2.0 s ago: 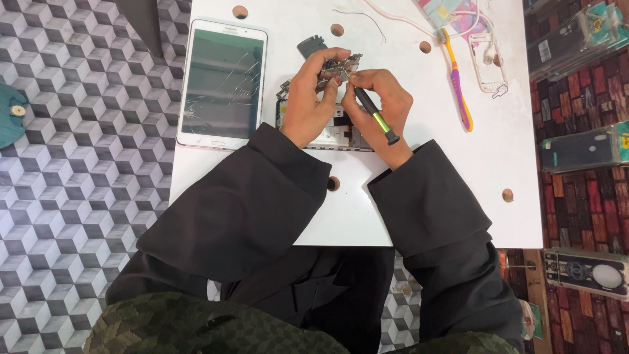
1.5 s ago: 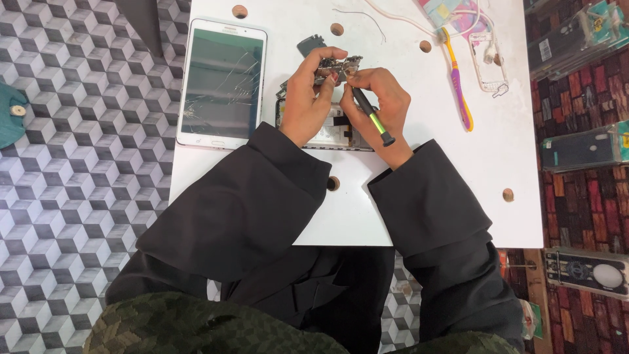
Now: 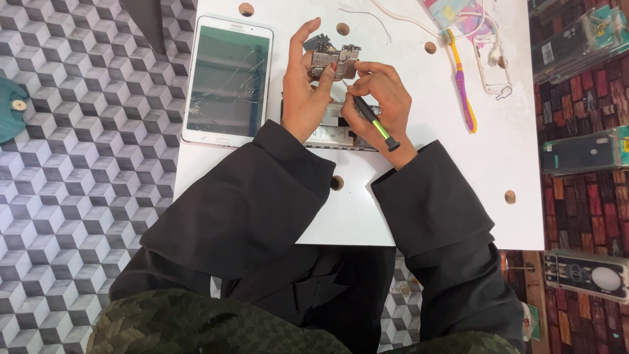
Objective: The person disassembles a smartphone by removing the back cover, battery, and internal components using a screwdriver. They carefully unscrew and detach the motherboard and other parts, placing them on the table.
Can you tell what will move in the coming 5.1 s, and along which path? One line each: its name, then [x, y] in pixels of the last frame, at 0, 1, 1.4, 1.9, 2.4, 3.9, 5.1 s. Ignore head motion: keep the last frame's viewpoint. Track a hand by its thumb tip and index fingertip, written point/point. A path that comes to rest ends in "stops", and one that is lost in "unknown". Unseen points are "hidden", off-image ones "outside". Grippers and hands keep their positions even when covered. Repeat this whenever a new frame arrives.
black and green precision screwdriver: [372, 119] [371, 114] [370, 116] [373, 120] [370, 119] [366, 121] [359, 117]
left hand: [332, 67]/[316, 21] [335, 71]/[321, 21] [334, 71]/[323, 21] [332, 69]/[322, 19] [329, 66]/[328, 25] [335, 65]/[333, 30] [314, 59]/[314, 21]
right hand: [351, 92]/[357, 93] [349, 92]/[354, 89] [349, 94]/[354, 90] [352, 92]/[358, 92] [344, 96]/[350, 94] [341, 100]/[344, 95] [349, 110]/[340, 102]

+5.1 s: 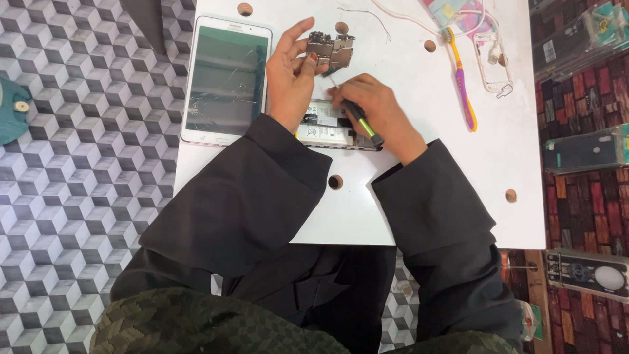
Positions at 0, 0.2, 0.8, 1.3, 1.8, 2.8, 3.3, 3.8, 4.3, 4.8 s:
black and green precision screwdriver: [359, 116] [371, 112] [369, 112] [370, 104] [370, 102] [382, 95] [400, 88] [401, 92] [409, 97] [409, 91]
smartphone motherboard: [329, 51] [335, 60] [335, 68] [336, 70] [335, 71] [328, 64] [336, 74] [345, 74] [350, 66] [351, 61]
left hand: [313, 58]/[313, 19] [330, 59]/[328, 30] [334, 63]/[333, 44] [339, 70]/[339, 39] [337, 72]/[338, 38] [331, 62]/[333, 40] [337, 66]/[340, 48] [348, 80]/[351, 60] [347, 76]/[355, 64] [346, 80]/[348, 66]
right hand: [349, 109]/[340, 101] [362, 107]/[352, 96] [361, 105]/[356, 94] [358, 97]/[357, 84] [355, 90]/[357, 81] [368, 83]/[371, 73] [362, 82]/[374, 73] [370, 74]/[379, 71] [371, 76]/[386, 75] [369, 75]/[388, 67]

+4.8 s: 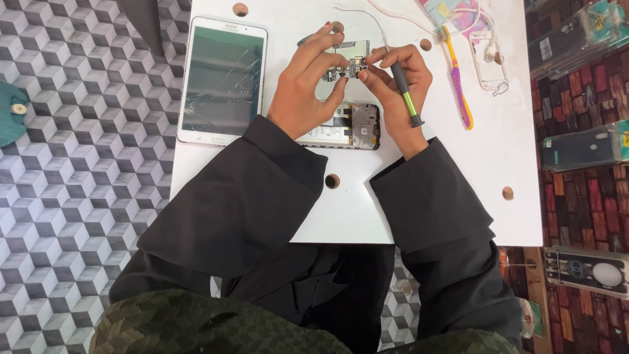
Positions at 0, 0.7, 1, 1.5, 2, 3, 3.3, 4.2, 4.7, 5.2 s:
left hand: [341, 80]/[342, 66] [335, 80]/[336, 73] [333, 79]/[336, 75] [334, 80]/[336, 67] [339, 85]/[341, 57] [333, 80]/[348, 59] [340, 80]/[353, 60] [340, 80]/[362, 63] [333, 78]/[360, 63] [345, 85]/[365, 72]

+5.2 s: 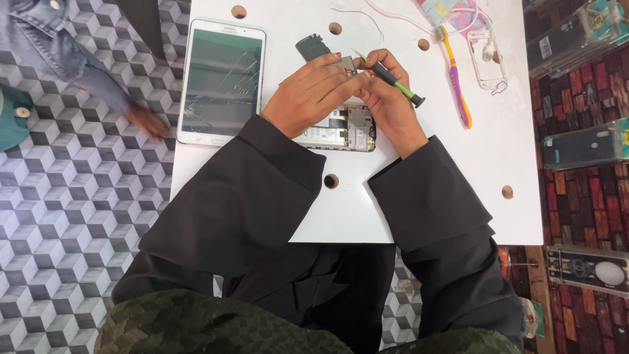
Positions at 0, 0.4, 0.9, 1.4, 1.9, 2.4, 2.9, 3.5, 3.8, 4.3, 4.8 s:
black and green precision screwdriver: [394, 82] [392, 82] [402, 79] [385, 90] [382, 96] [372, 102] [368, 105] [367, 105] [367, 105] [381, 94] [386, 88]
smartphone motherboard: [343, 69] [343, 77] [333, 72] [334, 74] [331, 75] [330, 80] stops
left hand: [344, 85]/[363, 72] [329, 78]/[352, 62] [338, 73]/[334, 40] [335, 74]/[323, 40] [335, 76]/[324, 40] [333, 81]/[329, 41] [328, 84]/[335, 63] [331, 84]/[337, 62] [330, 85]/[333, 61] [333, 85]/[331, 50] [330, 84]/[328, 49]
right hand: [365, 77]/[371, 65] [364, 73]/[366, 71] [375, 62]/[377, 62] [362, 80]/[369, 72] [373, 79]/[367, 70] [358, 85]/[357, 80] [355, 88]/[353, 81] [354, 90]/[352, 81] [354, 92]/[351, 81] [355, 78]/[359, 74] [354, 76]/[359, 73]

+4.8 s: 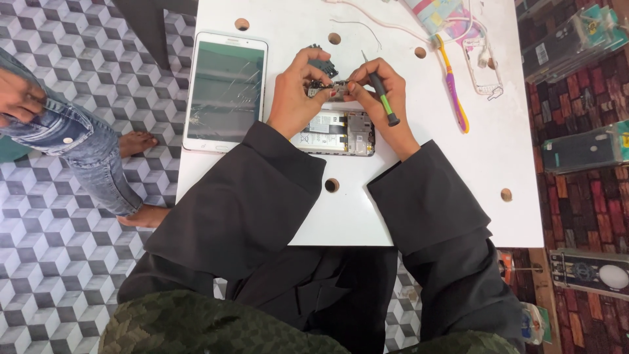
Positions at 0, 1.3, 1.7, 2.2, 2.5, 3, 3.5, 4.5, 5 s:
left hand: [329, 92]/[326, 58] [331, 93]/[324, 68] [331, 92]/[326, 71] [333, 97]/[330, 65] [330, 97]/[326, 66] [325, 92]/[329, 65] [323, 91]/[325, 72] [328, 94]/[326, 75] [330, 92]/[333, 72]
right hand: [351, 84]/[356, 81] [342, 94]/[349, 82] [343, 95]/[350, 83] [344, 90]/[349, 80] [342, 94]/[349, 83] [342, 94]/[349, 82] [341, 98]/[346, 84] [342, 99]/[343, 87] [343, 98]/[349, 83]

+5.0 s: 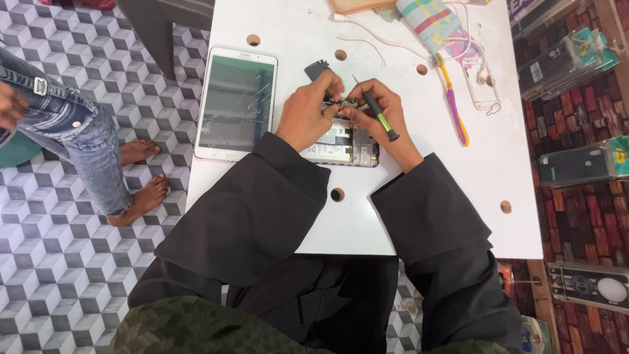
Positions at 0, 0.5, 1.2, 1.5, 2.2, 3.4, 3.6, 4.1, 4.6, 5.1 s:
black and green precision screwdriver: [378, 113] [378, 113] [379, 112] [382, 110] [382, 111] [386, 107] [387, 107] [395, 102] [406, 99] [397, 110]
smartphone motherboard: [342, 104] [338, 104] [341, 105] [343, 105] [342, 105] [339, 97] [341, 94] [348, 105] [356, 113] [374, 137]
left hand: [335, 106]/[338, 87] [333, 107]/[346, 74] [326, 105]/[338, 86] [335, 104]/[342, 83] [336, 106]/[348, 76] [336, 103]/[338, 79] [336, 101]/[341, 85] [355, 122]/[358, 97] [356, 133]/[363, 101] [347, 144]/[358, 102]
right hand: [347, 111]/[353, 98] [346, 111]/[351, 98] [347, 112]/[353, 99] [349, 106]/[356, 95] [350, 105]/[357, 96] [355, 101]/[359, 91] [357, 99]/[362, 88] [367, 90]/[368, 85] [378, 99]/[381, 84] [379, 121]/[370, 113]

